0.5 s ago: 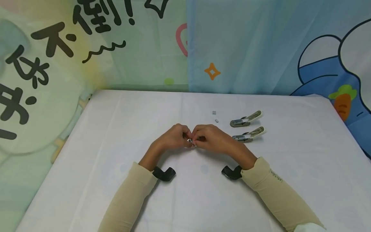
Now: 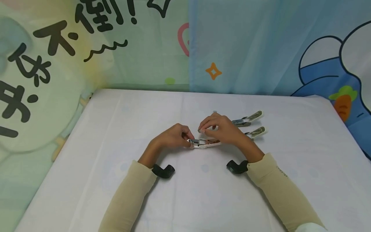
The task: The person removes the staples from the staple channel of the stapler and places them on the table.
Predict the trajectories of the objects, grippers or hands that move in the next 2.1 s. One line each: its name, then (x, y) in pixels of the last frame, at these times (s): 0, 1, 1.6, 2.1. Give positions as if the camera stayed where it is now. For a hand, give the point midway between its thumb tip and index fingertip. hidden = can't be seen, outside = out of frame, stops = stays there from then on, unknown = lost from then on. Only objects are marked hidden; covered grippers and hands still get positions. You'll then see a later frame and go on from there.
small strip of staples: (201, 132) (219, 124) (218, 124) hidden
right hand: (208, 131) (227, 125) (230, 126) (225, 128)

